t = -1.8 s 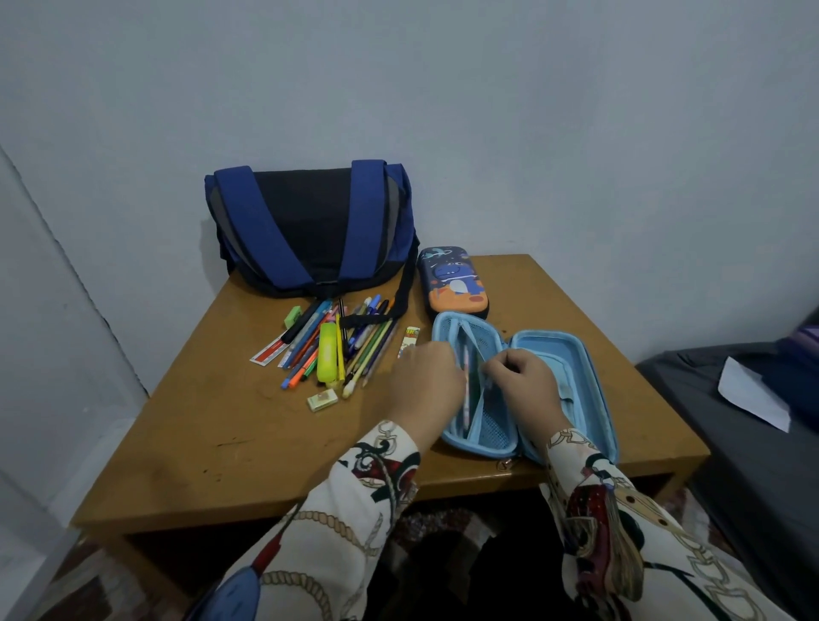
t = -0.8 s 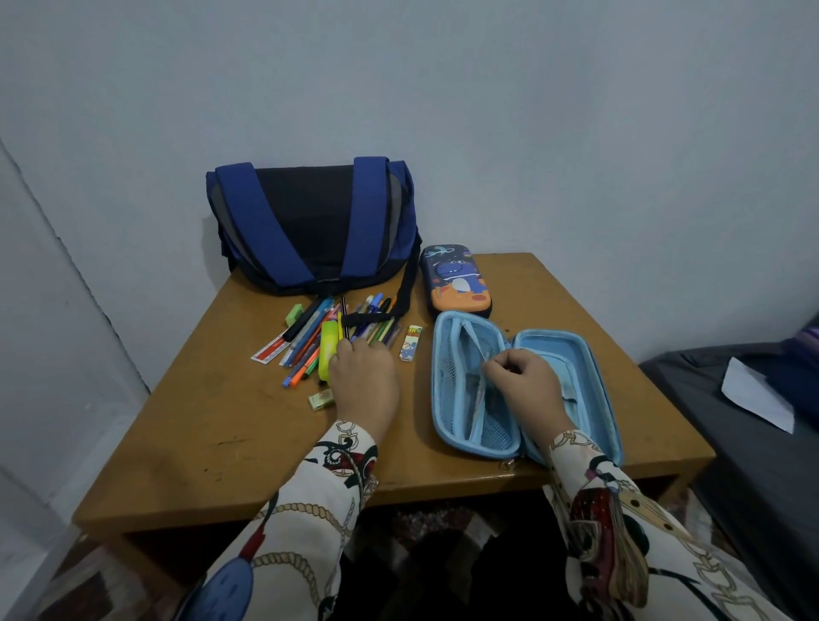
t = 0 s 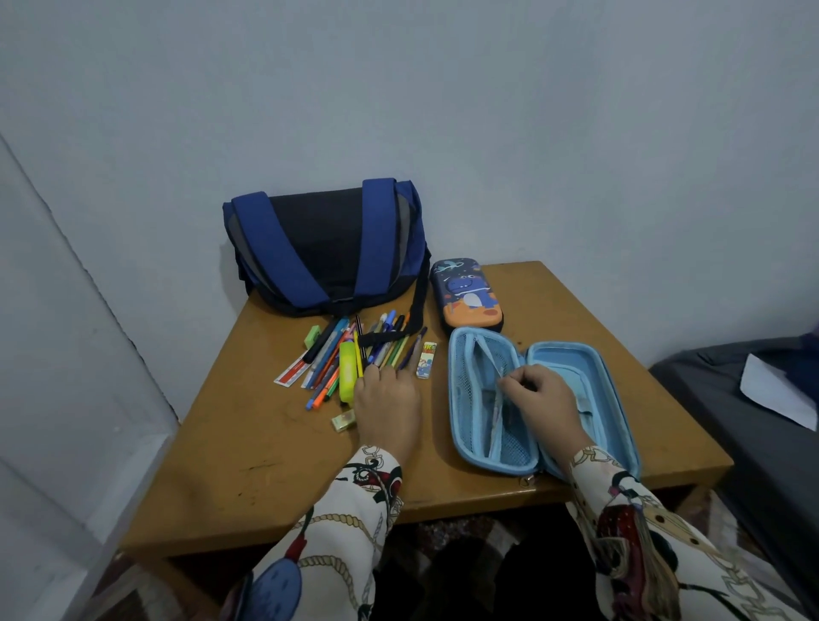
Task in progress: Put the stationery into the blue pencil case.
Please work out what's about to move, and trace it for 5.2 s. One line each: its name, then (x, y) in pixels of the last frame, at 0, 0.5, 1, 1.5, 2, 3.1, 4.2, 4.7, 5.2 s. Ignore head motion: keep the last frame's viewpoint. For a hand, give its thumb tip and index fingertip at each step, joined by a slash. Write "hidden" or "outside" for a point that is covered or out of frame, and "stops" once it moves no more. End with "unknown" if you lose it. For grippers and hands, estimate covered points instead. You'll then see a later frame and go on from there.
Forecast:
cream pencil with eraser topper: (401, 355) (401, 355) (401, 355) (401, 355) (401, 355) (407, 349) (483, 397) (495, 401) (495, 401)
green pencil: (393, 353) (393, 353) (393, 353) (393, 353) (393, 353) (393, 353) (393, 353) (405, 345) (425, 354)
left hand: (404, 402)/(405, 405) (476, 375)/(470, 389) (431, 364)/(436, 353) (404, 361)/(395, 364) (407, 361)/(405, 369) (393, 368)/(394, 369) (485, 372)/(479, 384) (400, 361)/(400, 351) (426, 360)/(424, 371)

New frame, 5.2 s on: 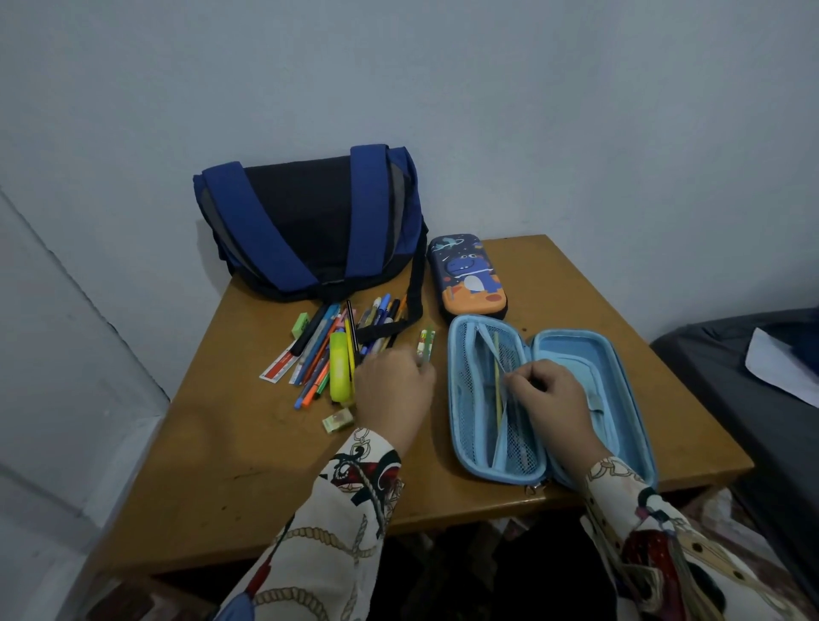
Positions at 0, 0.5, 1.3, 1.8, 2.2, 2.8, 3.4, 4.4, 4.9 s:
green pencil: (422, 348) (493, 396) (493, 396) (493, 396) (493, 396) hidden hidden hidden hidden
black pencil: (379, 368) (379, 368) (409, 354) (446, 370) (465, 380) (492, 396) stops
golden brown pencil: hidden (388, 363) (388, 363) (388, 363) (388, 363) (388, 363) (413, 349) (486, 394) (486, 394)
yellow highlighter: (339, 366) (339, 366) (339, 366) (339, 366) (339, 366) (339, 366) (339, 366) (339, 366) (340, 347)
left hand: (424, 356)/(421, 367) (473, 364)/(476, 369) (393, 377)/(395, 385) (452, 391)/(443, 412) (461, 400)/(455, 417) (473, 371)/(477, 381) (411, 374)/(416, 358) (407, 352)/(411, 339) (360, 363)/(334, 349)

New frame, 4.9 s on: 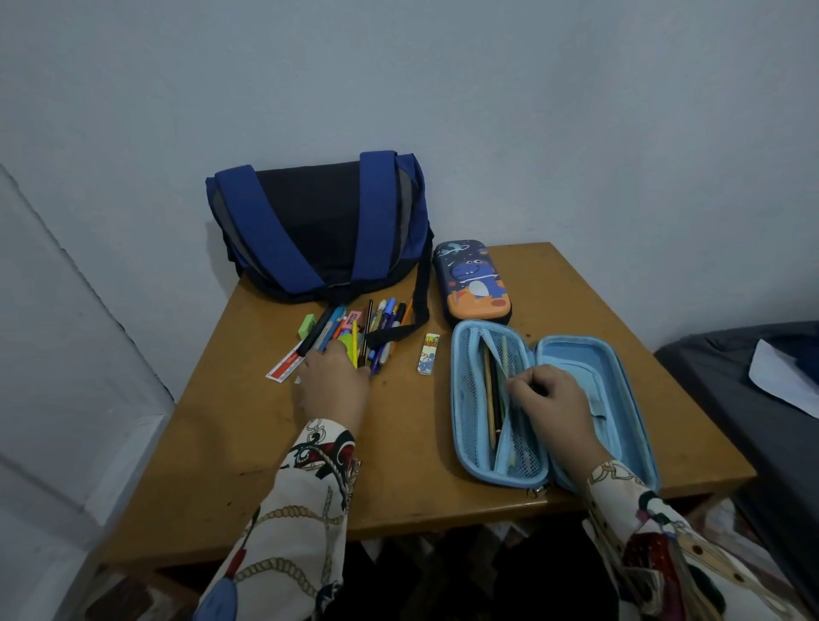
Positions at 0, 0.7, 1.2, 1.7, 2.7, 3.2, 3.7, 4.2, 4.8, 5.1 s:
light blue pencil case: (548, 407) (515, 414) stops
yellow highlighter: (347, 348) (355, 335) (480, 325) (524, 316) (518, 319) (537, 322) (551, 335) (555, 364) stops
left hand: (365, 365)/(340, 350) (355, 341)/(349, 323) (476, 330)/(471, 285) (512, 320)/(515, 283) (506, 316)/(516, 281) (529, 317)/(525, 281) (553, 332)/(551, 306) (553, 349)/(549, 355) (409, 314)/(414, 307) (400, 327)/(399, 332)
right hand: (510, 381)/(513, 400) (475, 375)/(479, 395) (567, 395)/(554, 367) (573, 391)/(562, 359) (583, 363)/(567, 358) (568, 364)/(567, 368) (570, 362)/(570, 378) (569, 364)/(570, 385) stops

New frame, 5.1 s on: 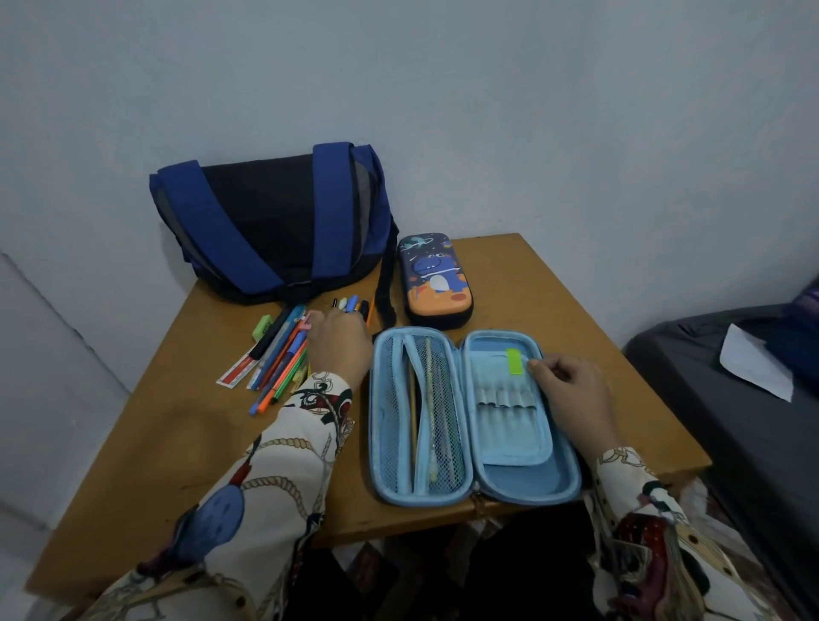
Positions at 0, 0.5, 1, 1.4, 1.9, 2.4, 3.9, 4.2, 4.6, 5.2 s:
white pen with black cap: (362, 312) (363, 315) (424, 280) (482, 297) (496, 321) (496, 344) (495, 366) stops
orange pencil: (370, 314) (370, 314) (370, 314) (370, 314) (370, 314) (370, 314) (376, 311) (365, 288) (374, 363) (407, 424)
left hand: (357, 325)/(357, 331) (356, 319)/(344, 323) (428, 276)/(411, 246) (485, 303)/(475, 241) (503, 319)/(493, 298) (484, 325)/(493, 328) (358, 325)/(354, 325) (360, 304)/(357, 319) (382, 358)/(380, 364) (404, 411)/(417, 400)

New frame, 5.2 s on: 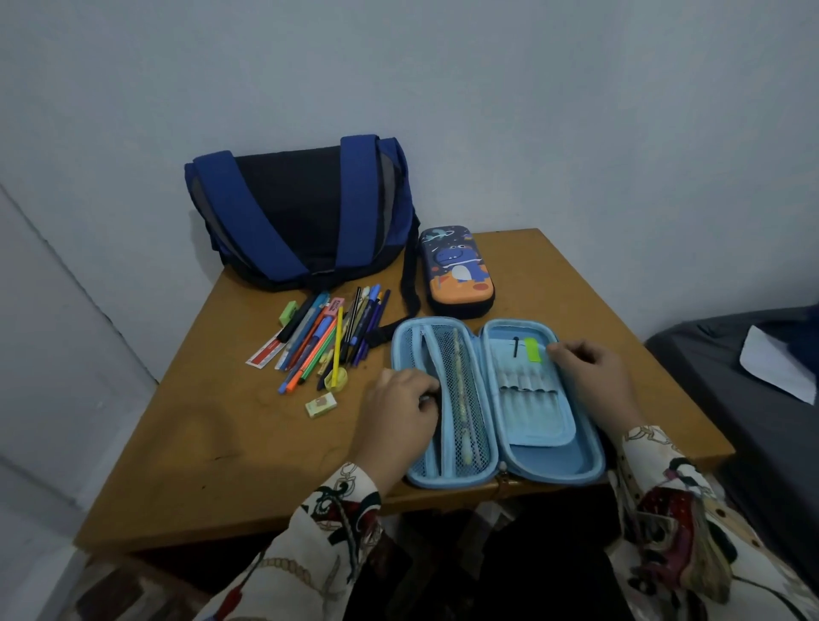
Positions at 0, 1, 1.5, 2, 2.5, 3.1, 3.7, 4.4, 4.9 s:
light blue pencil case: (493, 402) (502, 391) stops
dark blue pencil: (376, 321) (376, 321) (376, 314) (381, 312) (424, 350) (444, 389) (446, 401) stops
purple pencil: (365, 335) (365, 335) (365, 335) (365, 335) (365, 335) (365, 335) (365, 335) (383, 332) (422, 350)
left hand: (428, 393)/(441, 384) (388, 341)/(384, 345) (373, 337)/(367, 334) (379, 331)/(379, 337) (412, 361)/(424, 361) (441, 393)/(440, 388) (358, 345)/(354, 345) (376, 344)/(369, 349) (409, 358)/(400, 374)
right hand: (549, 344)/(549, 356) (456, 361)/(463, 377) (460, 359)/(465, 377) (462, 353)/(470, 373) (458, 353)/(465, 371) stops

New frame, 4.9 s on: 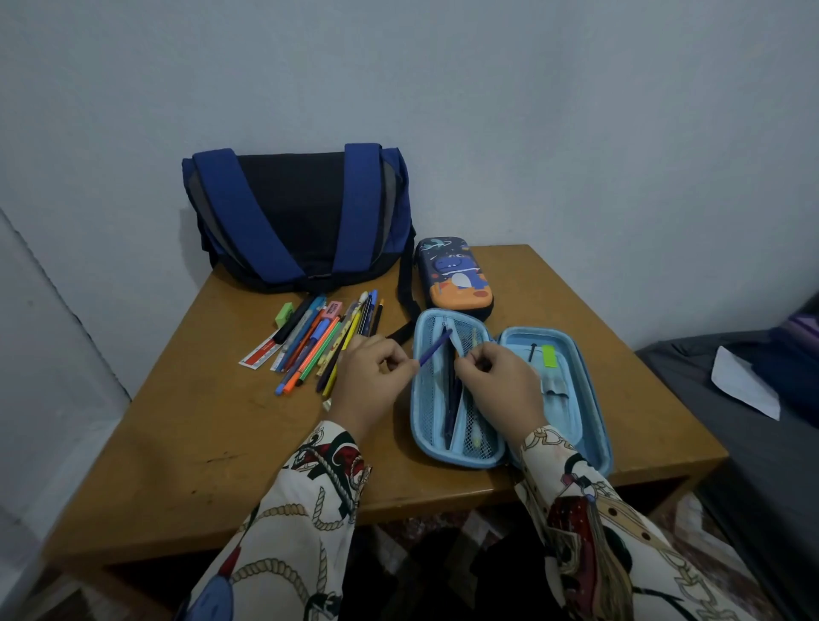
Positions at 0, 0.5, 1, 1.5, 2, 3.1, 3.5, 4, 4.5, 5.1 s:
purple pencil: (433, 348) (448, 370) (448, 370) (448, 370) (448, 370) (448, 370) (448, 370) hidden hidden hidden
black pencil with orange end: (376, 319) (376, 319) (375, 327) (413, 341) (454, 392) (453, 382) (453, 382) hidden hidden hidden
blue capped pen: (369, 312) (369, 312) (369, 312) (369, 312) (369, 312) (369, 312) (390, 313) (490, 284) (505, 311) (521, 335)
left hand: (413, 360)/(406, 375) (404, 350)/(412, 346) (370, 348)/(359, 350) (409, 366)/(407, 386) (440, 376)/(438, 400) (372, 335)/(368, 334) (382, 334)/(372, 340) (494, 338)/(493, 336) (503, 357)/(500, 350) (515, 361)/(518, 335)
right hand: (461, 358)/(465, 375) (460, 357)/(465, 374) (459, 358)/(466, 376) (460, 358)/(466, 374) (462, 357)/(469, 375) (464, 356)/(470, 375) (461, 352)/(469, 374) (528, 356)/(523, 344) (536, 361)/(527, 330) (535, 355)/(520, 330)

